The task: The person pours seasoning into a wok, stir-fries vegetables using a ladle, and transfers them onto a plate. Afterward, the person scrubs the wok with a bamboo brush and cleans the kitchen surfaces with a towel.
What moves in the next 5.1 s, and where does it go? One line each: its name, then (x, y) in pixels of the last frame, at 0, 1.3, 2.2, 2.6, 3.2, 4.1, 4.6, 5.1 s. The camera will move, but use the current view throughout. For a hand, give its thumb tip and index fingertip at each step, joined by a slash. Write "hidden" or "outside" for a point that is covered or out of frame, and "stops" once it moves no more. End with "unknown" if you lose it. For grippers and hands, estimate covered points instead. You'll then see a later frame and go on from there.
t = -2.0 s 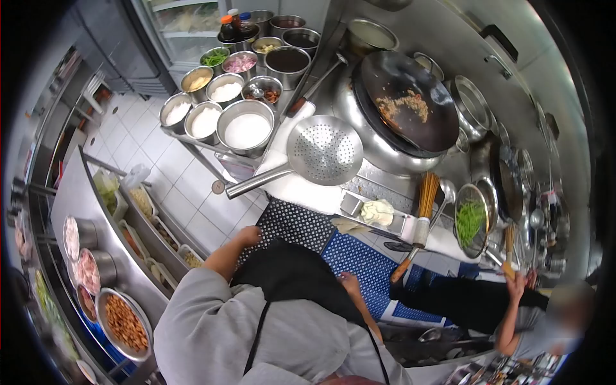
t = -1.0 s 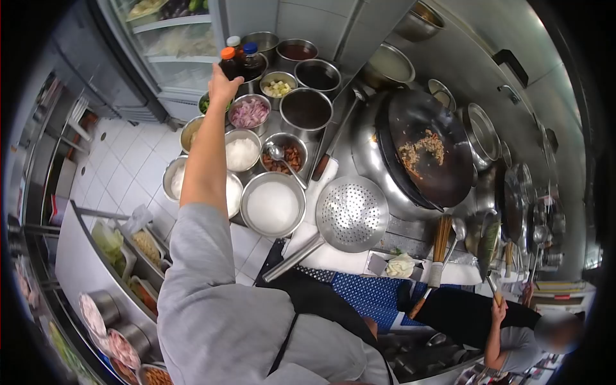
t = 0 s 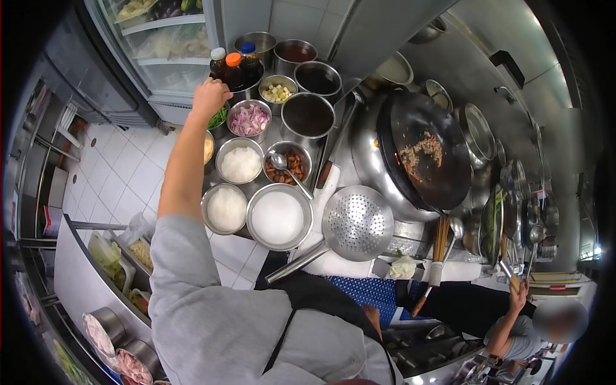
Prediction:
dark sauce bottle with orange cap: (233, 72) (233, 72) (238, 66) (237, 68) (226, 142) (378, 244) (410, 211) (419, 190)
steel ladle with wooden handle: (443, 264) (443, 264) (451, 265) (461, 234) (446, 180) (447, 209) (447, 209) (449, 204)
left hand: (230, 96)/(225, 93) (353, 235)/(351, 223) (259, 74)/(226, 72) (257, 67)/(224, 68) (244, 117)/(218, 106) (415, 241)/(404, 215) (437, 224)/(429, 198) (441, 208)/(435, 181)
right hand: (362, 307)/(363, 303) (371, 339)/(369, 338) (433, 297)/(434, 297) (453, 275)/(458, 260) (452, 217)/(454, 202) (469, 253)/(470, 235) (464, 255)/(463, 237) (462, 247)/(462, 229)

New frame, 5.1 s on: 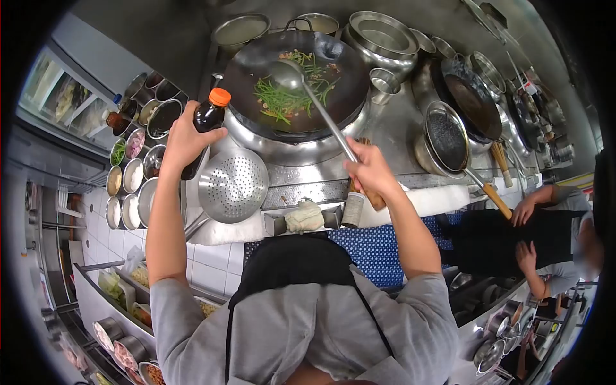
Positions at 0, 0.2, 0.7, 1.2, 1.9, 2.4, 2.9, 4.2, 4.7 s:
dark sauce bottle with orange cap: (202, 130) (211, 125) (239, 84) (217, 110) (98, 112) (110, 106) (106, 118) (119, 117) (119, 117)
steel ladle with wooden handle: (328, 121) (335, 121) (389, 125) (388, 124) (309, 119) (278, 87) (261, 108) (344, 123) (340, 103)
left hand: (223, 133)/(205, 113) (230, 130)/(214, 107) (246, 101)/(237, 80) (237, 121)/(234, 100) (108, 99)/(96, 109) (113, 97)/(105, 101) (114, 109)/(101, 120) (337, 250)/(336, 236) (370, 227)/(363, 219)
right hand: (347, 165)/(345, 142) (356, 163)/(355, 139) (392, 187)/(398, 160) (397, 188)/(400, 162) (337, 186)/(345, 171) (326, 148)/(327, 118) (319, 166)/(317, 138) (401, 177)/(385, 147) (359, 141)/(361, 121)

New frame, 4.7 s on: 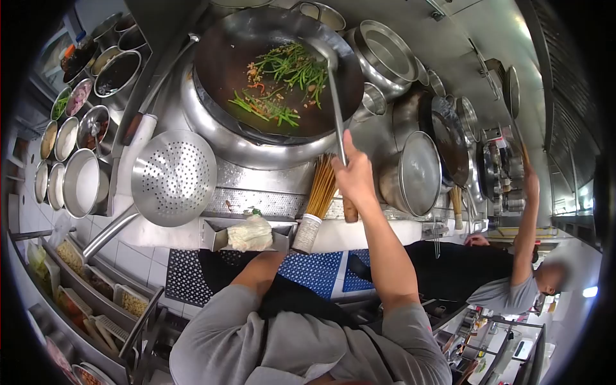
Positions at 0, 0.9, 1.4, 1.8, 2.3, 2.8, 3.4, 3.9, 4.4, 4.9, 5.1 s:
large black wok: (279, 73) (279, 73) (279, 73) (279, 73) (278, 72) (277, 88) (276, 73) (277, 70) (272, 91) (284, 75) (272, 102)
steel ladle with wooden handle: (338, 116) (331, 132) (279, 109) (339, 141) (342, 221) (329, 173) (318, 135) (294, 95) (339, 138) (319, 143) (330, 153)
crumpled pale cloth: (250, 234) (262, 233) (194, 226) (229, 160) (259, 147) (256, 168) (258, 132) (257, 135) (273, 177) (258, 149) (253, 196)
left hand: (314, 246)/(308, 235) (262, 246)/(260, 215) (194, 215)/(207, 209) (214, 131)/(236, 144) (258, 124)/(268, 129) (250, 149)/(260, 151) (257, 118)/(263, 123) (259, 116)/(263, 126) (272, 154)/(277, 154) (260, 138)/(262, 139) (251, 177)/(257, 175)
right hand: (338, 162)/(346, 140) (330, 180)/(340, 153) (294, 162)/(300, 120) (343, 206)/(353, 174) (373, 295)/(371, 248) (353, 244)/(356, 198) (323, 194)/(333, 162) (301, 144)/(308, 114) (351, 195)/(358, 158) (339, 200)/(344, 158) (351, 225)/(355, 178)

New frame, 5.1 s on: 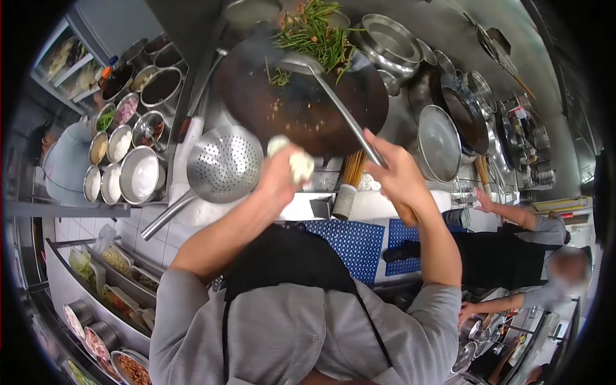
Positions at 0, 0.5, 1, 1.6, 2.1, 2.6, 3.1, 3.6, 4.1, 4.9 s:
large black wok: (301, 94) (300, 70) (299, 69) (300, 80) (308, 86) (301, 71) (295, 71) (300, 71) (303, 83) (304, 71)
steel ladle with wooden handle: (348, 117) (344, 109) (333, 94) (339, 122) (350, 105) (356, 102) (323, 103) (344, 122) (354, 154) (334, 109)
crumpled pale cloth: (296, 162) (290, 117) (291, 120) (304, 126) (292, 159) (288, 117) (289, 118) (295, 117) (300, 134) (282, 136)
left hand: (294, 145)/(298, 144) (291, 104)/(294, 110) (293, 105)/(294, 111) (297, 114)/(303, 116) (295, 145)/(296, 144) (289, 105)/(293, 108) (291, 108)/(295, 112) (292, 106)/(296, 109) (295, 118)/(304, 120) (282, 123)/(285, 124)
right hand: (372, 167)/(370, 134) (338, 144)/(348, 127) (348, 130)/(348, 104) (363, 171)/(361, 143) (365, 142)/(366, 115) (353, 136)/(363, 120) (339, 138)/(341, 115) (361, 158)/(362, 133) (391, 196)/(378, 166) (347, 146)/(353, 118)

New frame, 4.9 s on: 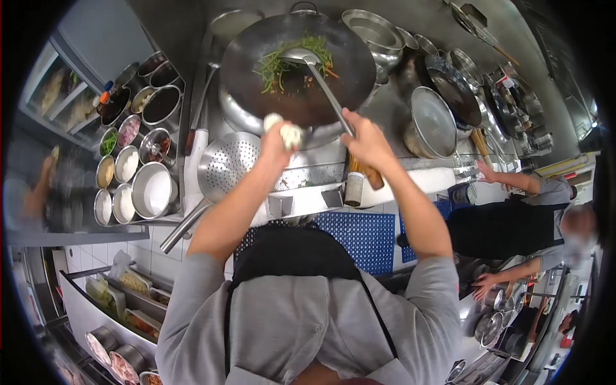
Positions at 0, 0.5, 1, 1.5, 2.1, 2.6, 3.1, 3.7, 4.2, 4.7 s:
steel ladle with wooden handle: (332, 101) (342, 106) (324, 101) (340, 115) (353, 108) (365, 124) (343, 113) (330, 104) (332, 80) (345, 117)
crumpled pale cloth: (287, 134) (283, 113) (287, 116) (292, 113) (304, 126) (296, 116) (277, 242) (291, 239) (304, 235) (300, 116)
left hand: (285, 122)/(288, 122) (283, 102)/(287, 105) (286, 103)/(292, 109) (289, 104)/(291, 106) (300, 116)/(304, 117) (295, 104)/(296, 106) (287, 252)/(287, 242) (352, 230)/(352, 222) (311, 242)/(312, 231) (298, 102)/(302, 105)
right hand: (350, 133)/(351, 107) (349, 139)/(355, 119) (339, 134)/(341, 111) (357, 147)/(355, 124) (379, 136)/(370, 116) (389, 155)/(384, 131) (373, 151)/(367, 129) (364, 139)/(356, 117) (347, 110)/(344, 92) (359, 162)/(361, 139)

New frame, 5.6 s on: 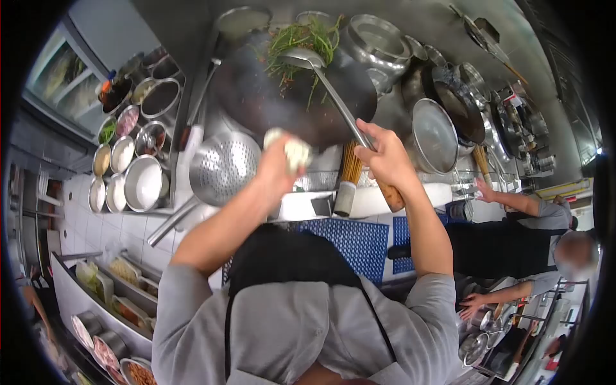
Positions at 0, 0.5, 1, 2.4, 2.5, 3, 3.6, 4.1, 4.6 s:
large black wok: (294, 89) (300, 77) (293, 76) (302, 80) (300, 81) (303, 81) (322, 86) (320, 102) (317, 125)
steel ladle with wooden handle: (343, 111) (341, 98) (361, 129) (334, 129) (346, 142) (353, 134) (364, 138) (355, 187) (322, 231)
crumpled pale cloth: (293, 151) (289, 143) (282, 122) (291, 128) (292, 125) (291, 130) (282, 146) (279, 175) (248, 186)
left hand: (290, 135)/(294, 135) (288, 132)/(290, 132) (284, 109)/(287, 111) (288, 117)/(295, 120) (288, 110)/(296, 114) (289, 119)/(294, 120) (288, 138)/(286, 134) (284, 163)/(285, 164) (257, 177)/(259, 178)
right hand: (361, 151)/(362, 126) (355, 132)/(356, 108) (368, 170)/(373, 152) (360, 168)/(357, 142) (374, 169)/(365, 144) (367, 176)/(368, 150) (368, 151)/(363, 140) (359, 200)/(349, 193) (322, 252)/(312, 238)

